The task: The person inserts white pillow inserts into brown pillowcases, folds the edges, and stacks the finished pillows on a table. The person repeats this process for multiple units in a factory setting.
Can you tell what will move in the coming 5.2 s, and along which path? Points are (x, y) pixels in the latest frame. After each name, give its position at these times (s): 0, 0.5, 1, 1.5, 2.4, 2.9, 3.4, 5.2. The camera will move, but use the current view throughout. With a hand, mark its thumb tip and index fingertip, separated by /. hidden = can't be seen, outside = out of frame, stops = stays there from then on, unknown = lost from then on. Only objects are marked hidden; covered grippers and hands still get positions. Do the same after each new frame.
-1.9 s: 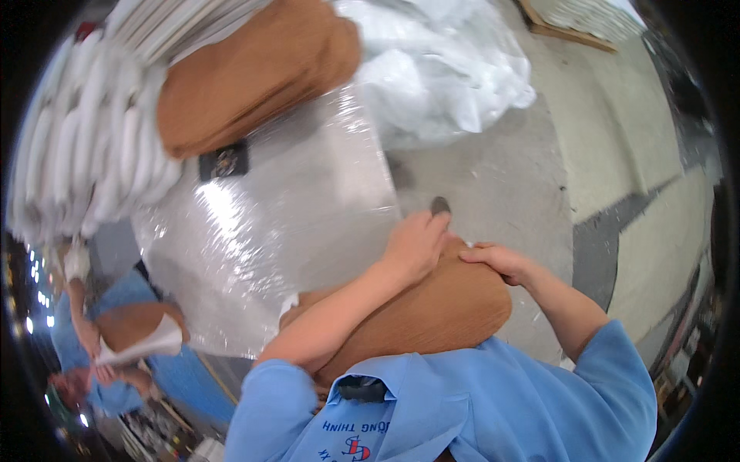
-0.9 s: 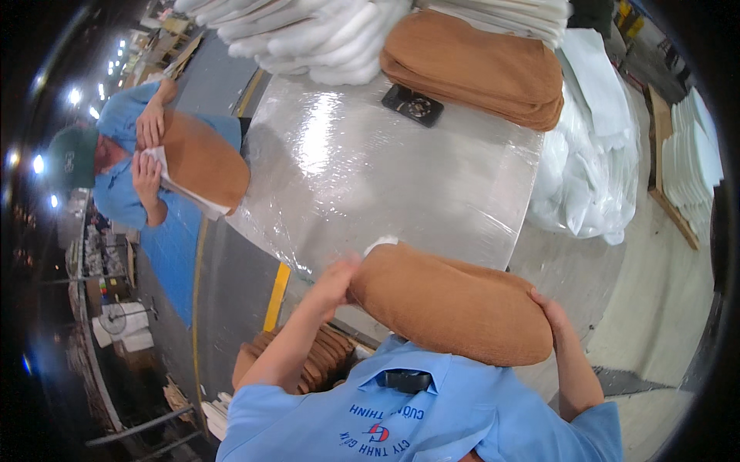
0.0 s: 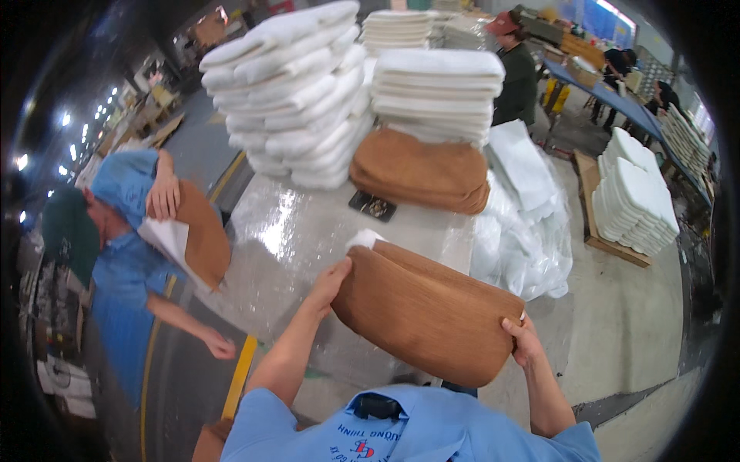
brown padded cushion cover: (425, 312) (446, 298) (415, 296) (399, 343) (424, 338) (424, 345) (419, 340) (423, 360)
left hand: (346, 256)/(356, 263) (360, 308)/(405, 234) (390, 307)/(362, 255) (437, 321)/(435, 278) (452, 318)/(448, 287) (483, 322)/(491, 300) (468, 322)/(465, 325) (469, 354)/(464, 350)
right hand: (501, 322)/(503, 307) (512, 333)/(502, 320) (477, 315)/(472, 311) (442, 331)/(445, 321) (464, 325)/(451, 317) (470, 326)/(457, 317) (469, 329)/(465, 327) (465, 356)/(460, 351)

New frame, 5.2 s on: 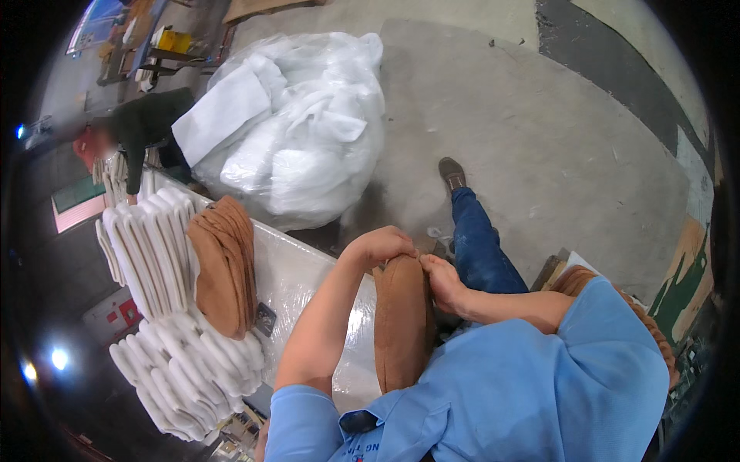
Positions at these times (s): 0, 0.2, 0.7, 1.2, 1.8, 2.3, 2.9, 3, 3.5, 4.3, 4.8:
brown padded cushion cover: (402, 326) (406, 323) (418, 311) (439, 304) (467, 297) (457, 299) (410, 306) (413, 309) (422, 315) (429, 335) (434, 334)
left hand: (413, 253)/(408, 259) (422, 252)/(417, 258) (414, 233)/(418, 244) (411, 229)/(413, 240) (426, 230)/(430, 240) (416, 240)/(420, 252) (404, 242)/(409, 250) (405, 242)/(411, 249) (398, 269)/(400, 262) (398, 318)/(387, 316) (382, 310)/(385, 312)
right hand: (418, 252)/(409, 261) (425, 245)/(408, 253) (421, 224)/(410, 240) (409, 226)/(402, 241) (436, 254)/(440, 254) (420, 244)/(427, 254) (415, 205)/(408, 229) (406, 217)/(402, 244) (412, 194)/(426, 229) (382, 298)/(383, 284) (373, 280)/(379, 280)

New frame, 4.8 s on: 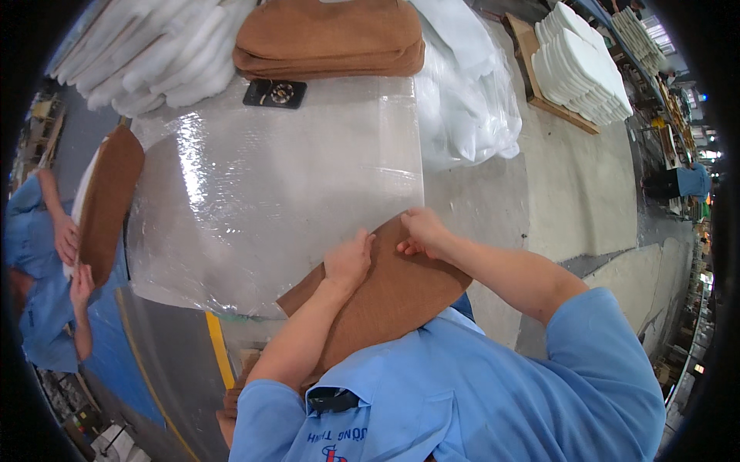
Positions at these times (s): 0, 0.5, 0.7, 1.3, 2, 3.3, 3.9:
brown padded cushion cover: (376, 300) (372, 291) (355, 284) (353, 212) (343, 268) (388, 286) (394, 289)
left hand: (372, 238)/(362, 241) (349, 258)/(335, 252) (297, 297)/(282, 290) (297, 283)/(259, 273) (224, 260)/(273, 250) (344, 253)/(343, 260) (336, 249)/(333, 261)
right hand: (401, 217)/(396, 221) (406, 200)/(400, 205) (456, 205)/(437, 214) (478, 150)/(437, 136) (462, 275)/(419, 239) (364, 236)/(367, 232) (346, 232)/(352, 231)

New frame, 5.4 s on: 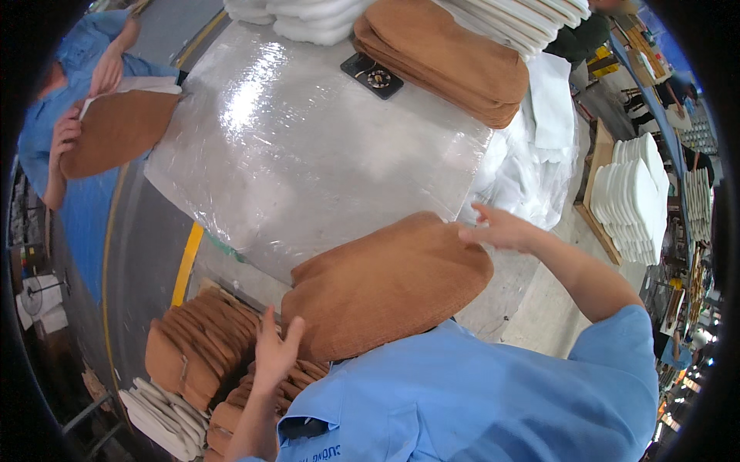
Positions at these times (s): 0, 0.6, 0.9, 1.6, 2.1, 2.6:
left hand: (300, 322)/(271, 307) (322, 314)/(298, 317) (309, 295)/(311, 305) (309, 289)/(312, 304) (304, 326)/(284, 313) (310, 296)/(299, 299)
right hand: (458, 235)/(468, 210) (431, 256)/(447, 249) (436, 247)/(446, 251) (437, 236)/(448, 247) (456, 261)/(472, 244) (437, 241)/(454, 251)

